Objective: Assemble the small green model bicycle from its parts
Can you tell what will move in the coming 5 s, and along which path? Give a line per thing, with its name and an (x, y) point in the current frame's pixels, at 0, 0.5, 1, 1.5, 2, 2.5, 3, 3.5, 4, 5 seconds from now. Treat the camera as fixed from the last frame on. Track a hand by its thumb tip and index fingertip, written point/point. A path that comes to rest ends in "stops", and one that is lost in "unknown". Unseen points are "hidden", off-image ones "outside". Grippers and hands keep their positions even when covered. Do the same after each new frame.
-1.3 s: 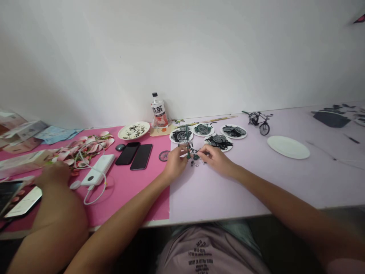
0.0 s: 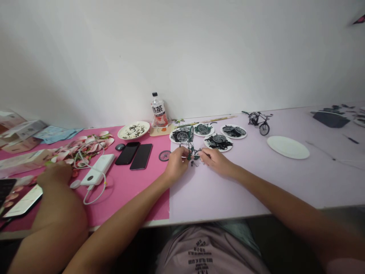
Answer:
left hand: (189, 158)/(190, 155) (187, 158)/(189, 156) (193, 155)/(190, 153) stops
right hand: (198, 153)/(206, 162) (199, 154)/(203, 157) (202, 147)/(209, 155) (202, 146)/(206, 150) (202, 147)/(205, 150) (202, 147)/(205, 150) (204, 144)/(207, 152) (203, 145)/(210, 151) (202, 148)/(206, 150) (201, 147)/(206, 151)

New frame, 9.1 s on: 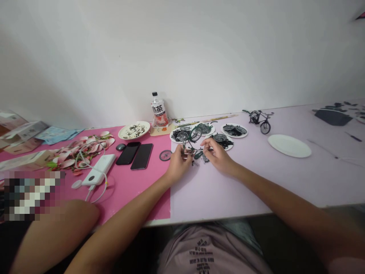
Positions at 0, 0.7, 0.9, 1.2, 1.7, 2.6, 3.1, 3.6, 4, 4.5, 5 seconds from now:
thin black rod: hidden hidden hidden hidden hidden hidden hidden hidden hidden (211, 150) (203, 146)
right hand: (204, 150)/(202, 147) (203, 151)/(201, 148) (202, 150)/(200, 149) (201, 150)/(199, 150) (200, 155)/(201, 155) (201, 156)/(199, 151) (207, 144)/(204, 141) (208, 151)/(208, 150) (212, 159)/(213, 160) (212, 153)/(212, 156) (207, 147)/(207, 151)

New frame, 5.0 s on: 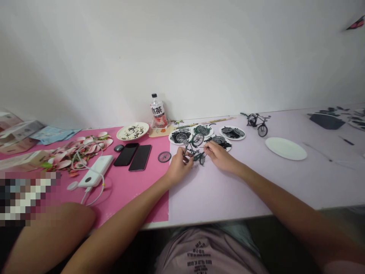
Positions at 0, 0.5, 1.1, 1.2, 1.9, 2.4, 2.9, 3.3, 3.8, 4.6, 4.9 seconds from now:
thin black rod: (202, 148) (204, 149) (203, 149) (203, 149) (202, 156) (201, 157) (201, 157) (201, 157) stops
left hand: (194, 158)/(187, 156) (195, 158)/(188, 156) (200, 157)/(188, 157) (200, 158)/(188, 157) (193, 152)/(184, 154) (194, 155)/(188, 157) (193, 155)/(190, 154) (194, 155)/(191, 150) (193, 156)/(192, 150) (196, 159)/(195, 153) (196, 158)/(194, 154)
right hand: (205, 149)/(206, 153) (203, 150)/(203, 152) (198, 150)/(200, 154) (198, 151)/(200, 153) (196, 159)/(198, 160) (193, 160)/(195, 164) (194, 159)/(195, 161) (194, 158)/(195, 160) (195, 157)/(196, 159) (197, 154)/(201, 162) (197, 155)/(198, 160)

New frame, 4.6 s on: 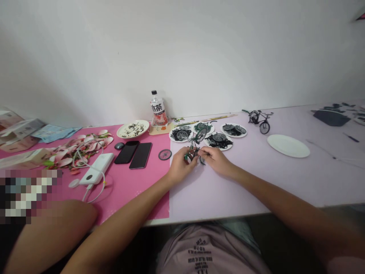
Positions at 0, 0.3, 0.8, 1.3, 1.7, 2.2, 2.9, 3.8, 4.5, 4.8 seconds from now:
right hand: (198, 152)/(202, 159) (197, 153)/(199, 158) (198, 158)/(196, 156) (199, 152)/(199, 153) (200, 151)/(200, 152) (198, 153)/(198, 154) (199, 152)/(202, 153) (202, 149)/(206, 151) stops

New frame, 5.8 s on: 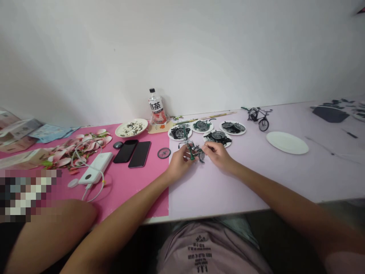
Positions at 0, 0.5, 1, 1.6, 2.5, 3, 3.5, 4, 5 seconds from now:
thin black rod: (208, 147) (207, 147) (204, 152) (204, 151) (202, 153) (202, 151) (204, 147) (201, 142) hidden
left hand: (198, 158)/(194, 147) (198, 158)/(195, 147) (197, 159)/(194, 147) (197, 159)/(195, 148) (193, 160)/(193, 151) (194, 161)/(193, 152) (195, 156)/(193, 147) (196, 152)/(195, 148) (192, 147)/(190, 150)
right hand: (201, 146)/(212, 154) (201, 147)/(211, 155) (200, 154)/(202, 155) (199, 151)/(206, 160) (197, 155)/(200, 157) (197, 153)/(207, 159) (199, 148)/(204, 156) (198, 150)/(205, 150) (201, 157)/(194, 147)

